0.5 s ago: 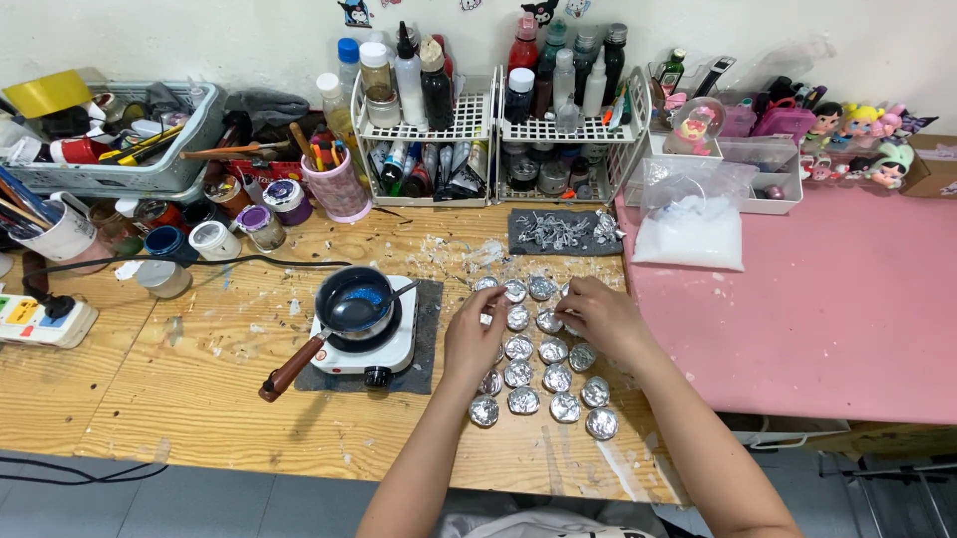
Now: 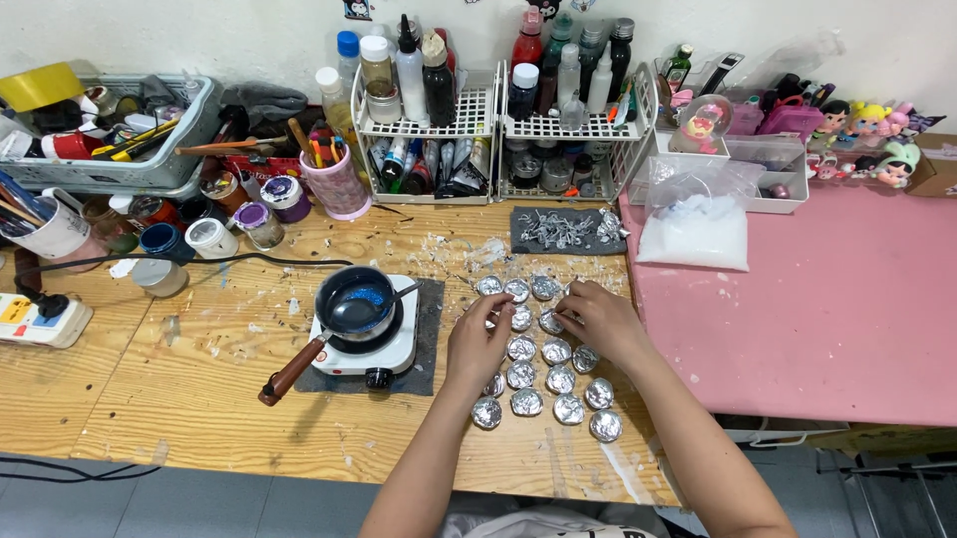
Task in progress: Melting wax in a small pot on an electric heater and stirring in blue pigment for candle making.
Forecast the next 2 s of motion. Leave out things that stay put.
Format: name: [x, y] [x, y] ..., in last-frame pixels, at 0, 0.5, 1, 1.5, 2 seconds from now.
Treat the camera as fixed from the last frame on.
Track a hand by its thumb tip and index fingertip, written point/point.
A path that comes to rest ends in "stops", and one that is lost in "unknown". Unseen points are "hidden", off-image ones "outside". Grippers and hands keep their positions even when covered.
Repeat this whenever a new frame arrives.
left hand: [511, 310]/[511, 299] [510, 308]/[511, 297] [570, 237]/[572, 212] [578, 248]/[568, 220] [580, 250]/[566, 229]
right hand: [560, 320]/[564, 310] [593, 275]/[593, 273] [596, 220]/[590, 202] [589, 216]/[591, 213] [593, 209]/[597, 209]

